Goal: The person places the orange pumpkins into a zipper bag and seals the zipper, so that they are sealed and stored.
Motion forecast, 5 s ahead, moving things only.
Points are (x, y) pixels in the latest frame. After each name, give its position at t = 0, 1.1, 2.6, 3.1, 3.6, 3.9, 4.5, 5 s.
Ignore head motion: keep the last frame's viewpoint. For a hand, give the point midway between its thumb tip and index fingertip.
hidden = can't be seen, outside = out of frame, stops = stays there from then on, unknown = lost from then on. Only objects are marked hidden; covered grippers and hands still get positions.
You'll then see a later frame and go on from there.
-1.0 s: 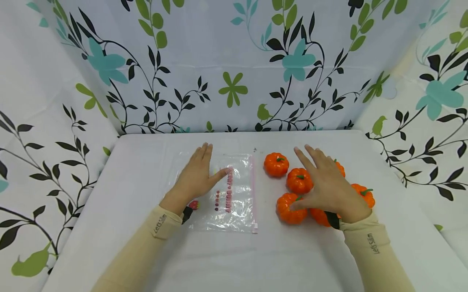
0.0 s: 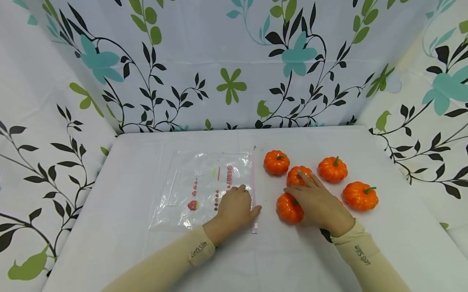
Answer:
clear zipper bag with strawberry print: (206, 191) (202, 181) (203, 175) (204, 181) stops
small orange pumpkin: (290, 208) (271, 193) (234, 188) (227, 187) (223, 187) (212, 186) stops
left hand: (248, 205) (232, 198) (234, 192) stops
right hand: (288, 205) (265, 191) (236, 193) (236, 189) (234, 191) (232, 192) (239, 192) (271, 173)

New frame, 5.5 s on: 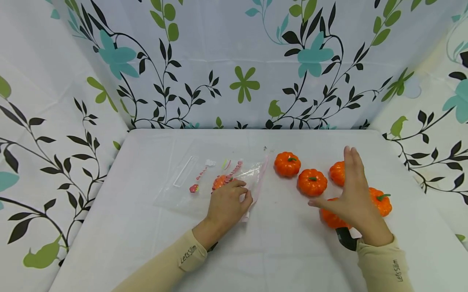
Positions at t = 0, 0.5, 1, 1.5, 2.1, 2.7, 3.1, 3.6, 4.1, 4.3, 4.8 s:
small orange pumpkin: (336, 213) (336, 213) (336, 213) (336, 213) (320, 212) (292, 206) (279, 200) (265, 190) (260, 187) (257, 185) (252, 183)
right hand: (323, 174) (333, 196) (331, 208) (332, 212) (316, 212) (289, 204) (276, 199) (262, 190) (257, 186) (256, 185) (253, 184)

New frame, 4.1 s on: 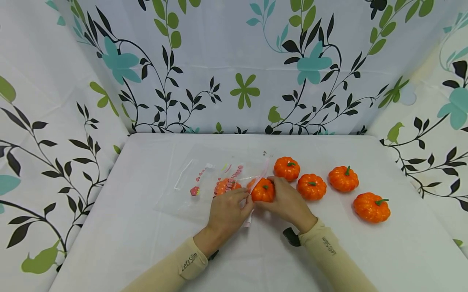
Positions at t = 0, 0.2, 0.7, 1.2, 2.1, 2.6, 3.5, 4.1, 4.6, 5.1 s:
small orange pumpkin: (261, 191) (258, 189) (252, 187) (251, 186) (245, 182) (238, 175) (234, 173) stops
right hand: (258, 191) (256, 189) (253, 188) (255, 188) (253, 191) (248, 185) (266, 184) (311, 175) (314, 182) (312, 188)

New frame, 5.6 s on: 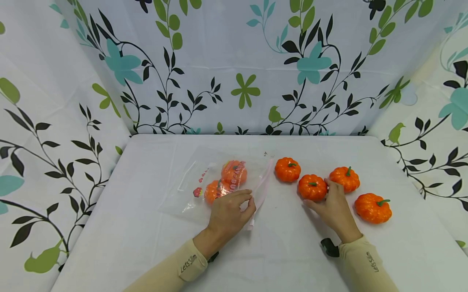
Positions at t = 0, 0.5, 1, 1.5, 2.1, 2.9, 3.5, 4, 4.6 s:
small orange pumpkin: (312, 188) (311, 188) (305, 189) (288, 190) (267, 195) (256, 196) (250, 197) stops
right hand: (311, 190) (310, 190) (303, 189) (288, 191) (266, 195) (255, 198) (248, 200) (250, 196) (255, 197)

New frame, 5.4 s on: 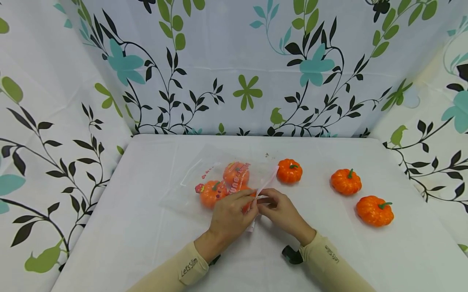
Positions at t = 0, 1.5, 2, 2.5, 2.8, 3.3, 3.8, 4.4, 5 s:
small orange pumpkin: (290, 171) (290, 171) (290, 171) (289, 171) (290, 171) (292, 172) (291, 181) (283, 193) (272, 192)
right hand: (252, 200) (284, 162) (288, 167) (286, 172) (288, 172) (290, 173) (289, 181) (281, 192) (269, 191)

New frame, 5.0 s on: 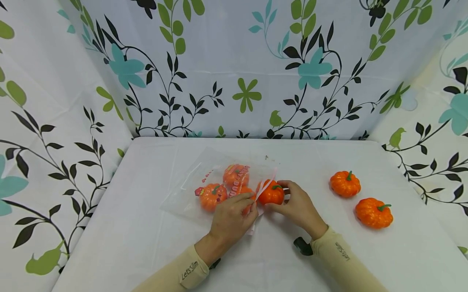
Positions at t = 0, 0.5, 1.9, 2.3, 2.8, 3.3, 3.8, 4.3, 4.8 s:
small orange pumpkin: (271, 193) (266, 191) (258, 185) (256, 185) (251, 181) (250, 180) (248, 179) (243, 176) (242, 177)
right hand: (268, 193) (263, 190) (260, 188) (259, 187) (257, 187) (261, 191) (254, 192) (251, 191) (264, 190)

